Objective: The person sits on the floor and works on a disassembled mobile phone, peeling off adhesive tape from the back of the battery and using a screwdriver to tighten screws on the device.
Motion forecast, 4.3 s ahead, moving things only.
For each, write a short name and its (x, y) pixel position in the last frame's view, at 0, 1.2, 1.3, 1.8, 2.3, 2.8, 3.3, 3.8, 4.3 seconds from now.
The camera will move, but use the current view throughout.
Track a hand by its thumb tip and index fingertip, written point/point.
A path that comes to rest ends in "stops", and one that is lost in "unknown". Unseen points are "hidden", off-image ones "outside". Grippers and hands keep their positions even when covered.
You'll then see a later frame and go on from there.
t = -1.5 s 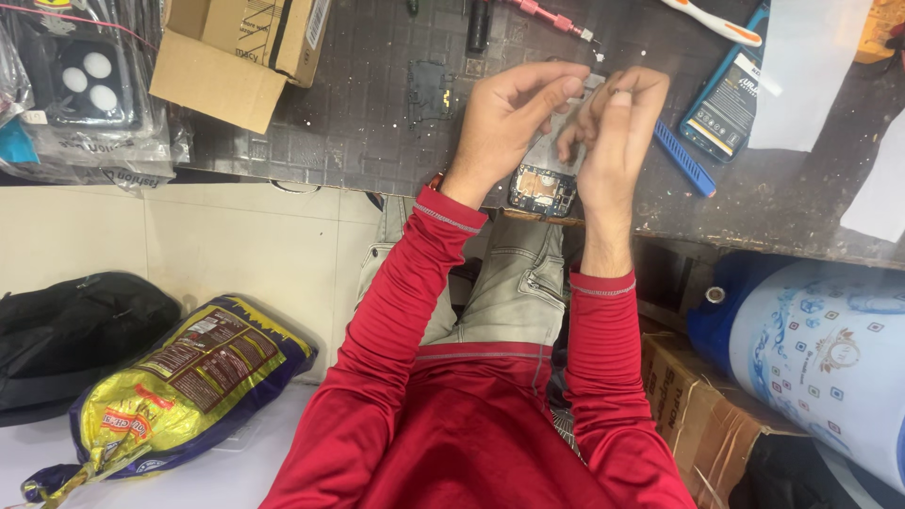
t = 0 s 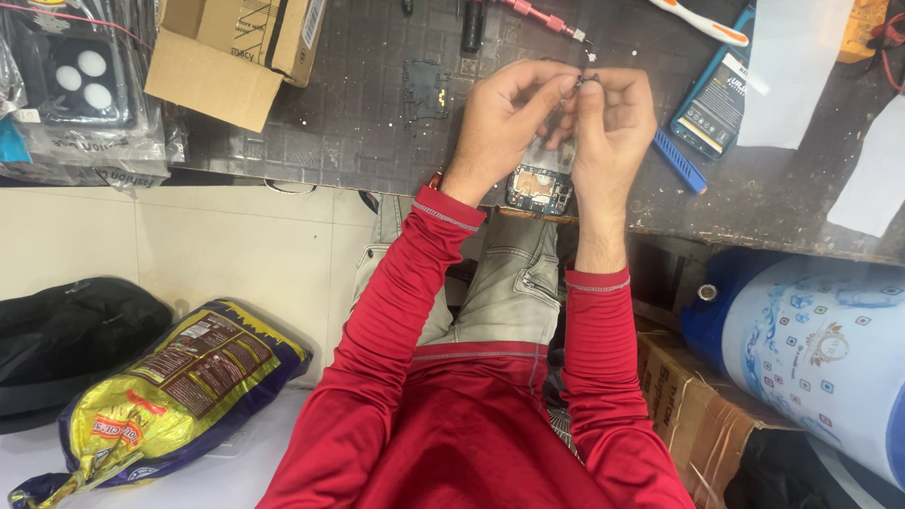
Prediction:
small black phone component: (580, 81) (575, 39) (574, 28) (579, 35) (580, 43) (572, 88) (568, 91) (557, 93) (553, 85)
left hand: (566, 83)/(574, 72) (554, 43)/(564, 33) (553, 34)/(561, 24) (558, 39)/(566, 29) (560, 55)/(566, 40) (554, 95)/(562, 83) (552, 99)/(558, 88) (542, 94)/(543, 87) (540, 84)/(536, 82)
right hand: (586, 81)/(590, 77) (575, 41)/(576, 40) (572, 31)/(574, 30) (577, 40)/(580, 44) (581, 48)/(585, 55) (569, 80)/(569, 78) (566, 81)/(571, 86) (553, 84)/(549, 79) (551, 75)/(556, 70)

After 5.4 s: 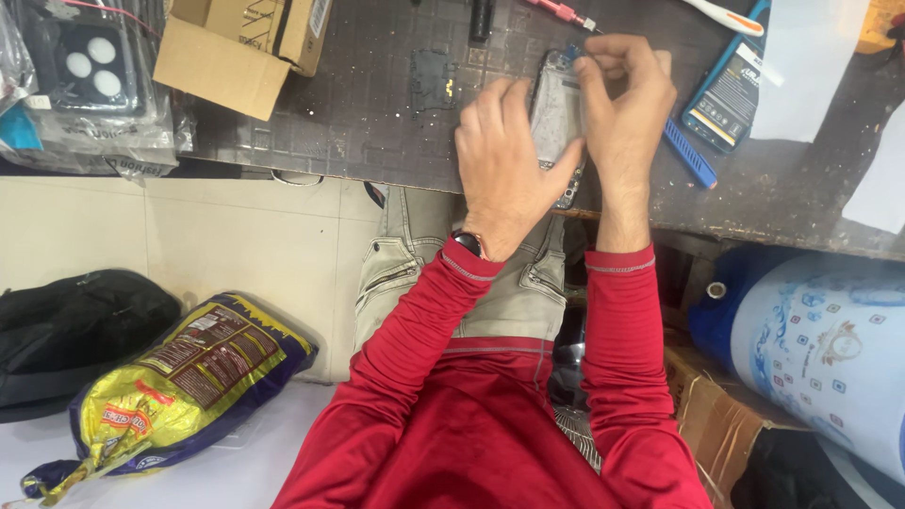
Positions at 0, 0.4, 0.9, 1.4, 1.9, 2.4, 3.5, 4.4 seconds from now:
disassembled phone: (559, 127) (562, 116) (561, 101) (558, 83) (552, 99) (557, 111) (587, 120) (605, 158)
blue plastic pry tool: (689, 153) (683, 146) (761, 174) stops
left hand: (576, 140)/(521, 77) (566, 88)/(512, 19) (557, 75)/(544, 7) (553, 55)/outside (544, 72)/(533, 8) (549, 86)/(536, 19) (606, 27)/outside (611, 95)/(615, 69)
right hand: (581, 52)/(592, 37) (577, 35)/(584, 19) (572, 20)/(579, 7) outside (554, 17)/(560, 1) (565, 53)/(574, 13) (621, 35)/(634, 1) (639, 83)/(662, 62)

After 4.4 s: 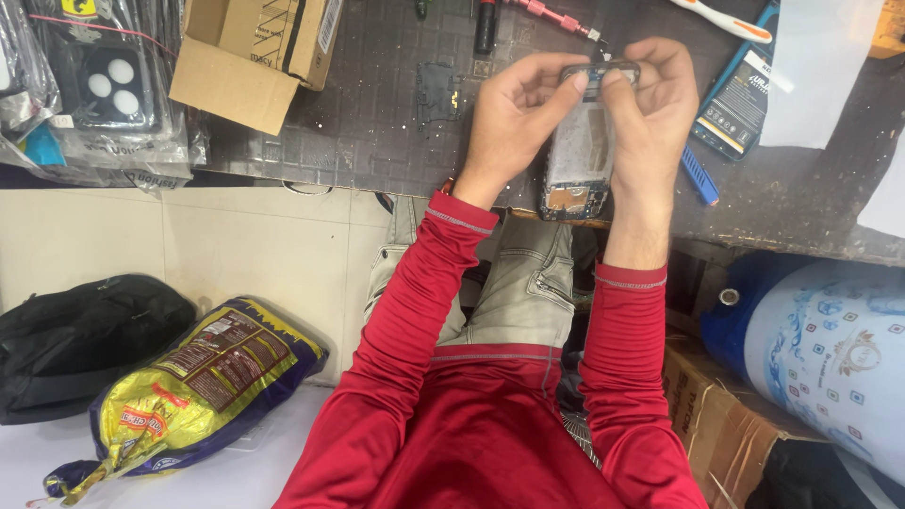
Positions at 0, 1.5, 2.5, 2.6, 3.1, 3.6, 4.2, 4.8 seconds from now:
disassembled phone: (584, 141) (575, 116) (563, 118) (553, 116) (541, 176) (540, 128) (553, 123) (553, 125)
small black phone component: hidden hidden hidden hidden hidden hidden (614, 84) (658, 72)
left hand: (583, 81)/(588, 57) (578, 52)/(580, 21) (568, 50)/(572, 46) (560, 45)/(560, 45) (553, 131)/(564, 126) (528, 73)/(541, 64) (543, 68)/(551, 63) (546, 71)/(552, 67)
right hand: (609, 70)/(628, 49) (608, 40)/(636, 30) (589, 30)/(634, 2) (600, 22)/outside (735, 62)/(764, 49) (602, 117)/(625, 86) (613, 87)/(625, 82) (672, 74)/(696, 62)

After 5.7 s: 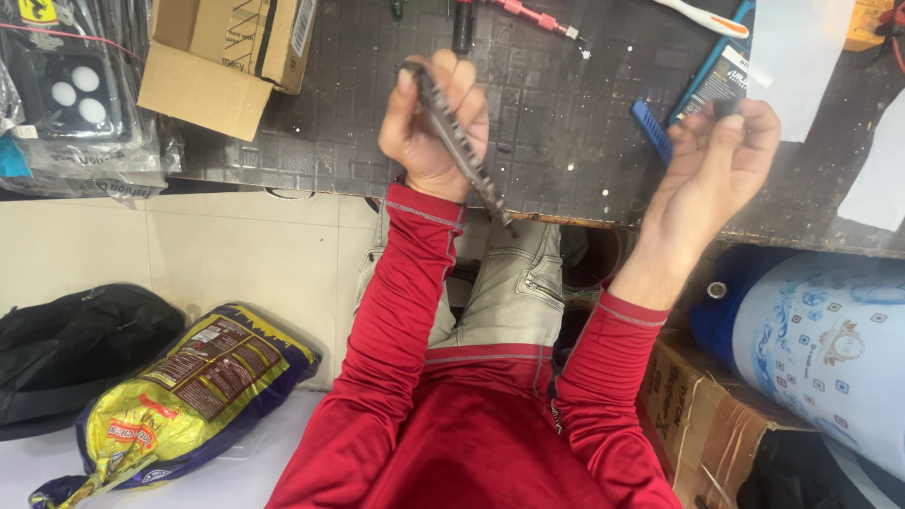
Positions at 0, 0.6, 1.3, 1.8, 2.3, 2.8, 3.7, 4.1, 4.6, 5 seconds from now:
disassembled phone: (452, 139) (486, 134) (506, 132) (494, 118) (518, 137) (539, 140) (550, 141) (550, 141) (557, 147) (562, 145)
small black phone component: (725, 109) (596, 153) (589, 150) (584, 148) (584, 148) (584, 148) (601, 141) (609, 138) (621, 139) (630, 127)
left hand: (400, 75)/(425, 78) (441, 64)/(463, 53) (498, 51)/(502, 41) (479, 40)/(481, 22) (523, 54)/(518, 41) (549, 71)/(526, 61) (596, 155)/(598, 126) (604, 147)/(611, 122) (617, 147)/(626, 129) (634, 137)/(629, 117)
right hand: (734, 114)/(742, 105) (599, 153)/(606, 135) (540, 161)/(548, 141) (643, 162)/(638, 160) (641, 152)/(640, 148) (645, 151)/(649, 140) (662, 150)/(667, 144) stops

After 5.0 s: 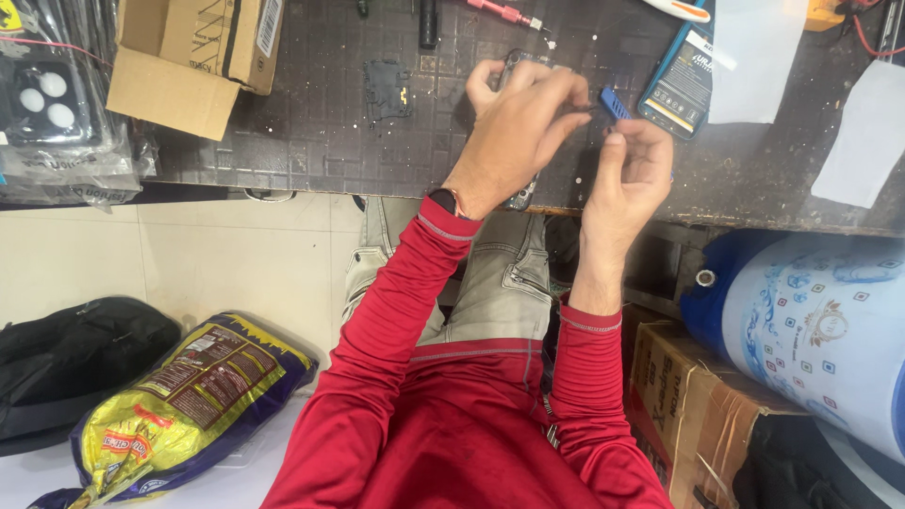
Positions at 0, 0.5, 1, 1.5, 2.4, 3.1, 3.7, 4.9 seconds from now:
small black phone component: (580, 110) (586, 111) (569, 77) (557, 79) (555, 92) (552, 96) (553, 106) (559, 114)
left hand: (585, 120)/(578, 100) (586, 122)/(586, 98) (559, 87)/(566, 65) (549, 86)/(556, 65) (553, 103)/(552, 84) (544, 92)/(545, 86) (542, 103)/(550, 100) (547, 118)/(559, 105)
right hand: (614, 133)/(620, 126) (617, 129)/(630, 119) (585, 91)/(624, 73) (576, 89)/(611, 84) (566, 97)/(602, 91) (551, 111)/(573, 99) (563, 112)/(571, 110) (568, 119)/(575, 128)

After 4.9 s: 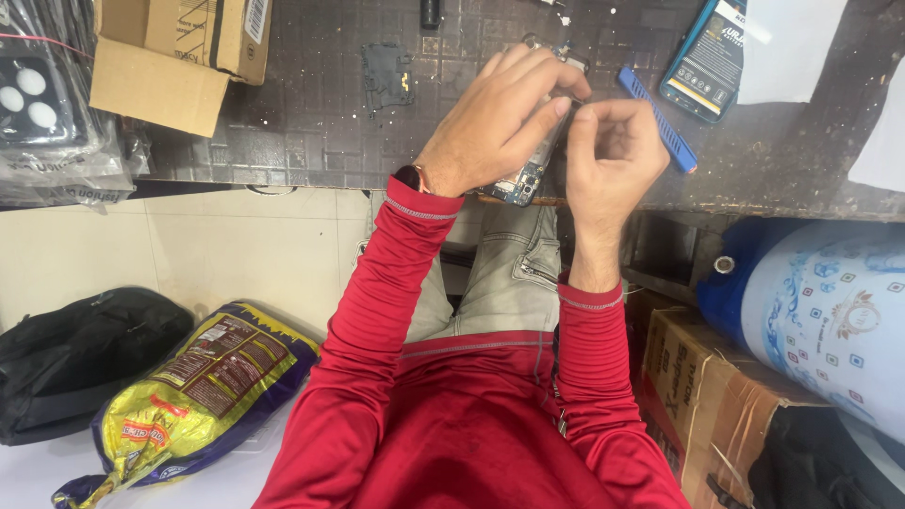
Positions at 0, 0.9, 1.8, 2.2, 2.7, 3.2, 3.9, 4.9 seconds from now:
small black phone component: (574, 100) (553, 42) (549, 42) (550, 51) (553, 56) (549, 73) (538, 88) (547, 104)
left hand: (559, 107)/(574, 90) (527, 40)/(543, 15) (528, 47)/(545, 13) (528, 57)/(546, 21) (534, 73)/(549, 23) (530, 68)/(550, 31) (528, 80)/(549, 65) (530, 110)/(530, 82)
right hand: (584, 106)/(593, 117) (571, 43)/(582, 41) (560, 38)/(583, 39) (562, 47)/(586, 48) (558, 59)/(581, 59) (536, 80)/(557, 53) (543, 95)/(551, 83) (565, 107)/(570, 98)

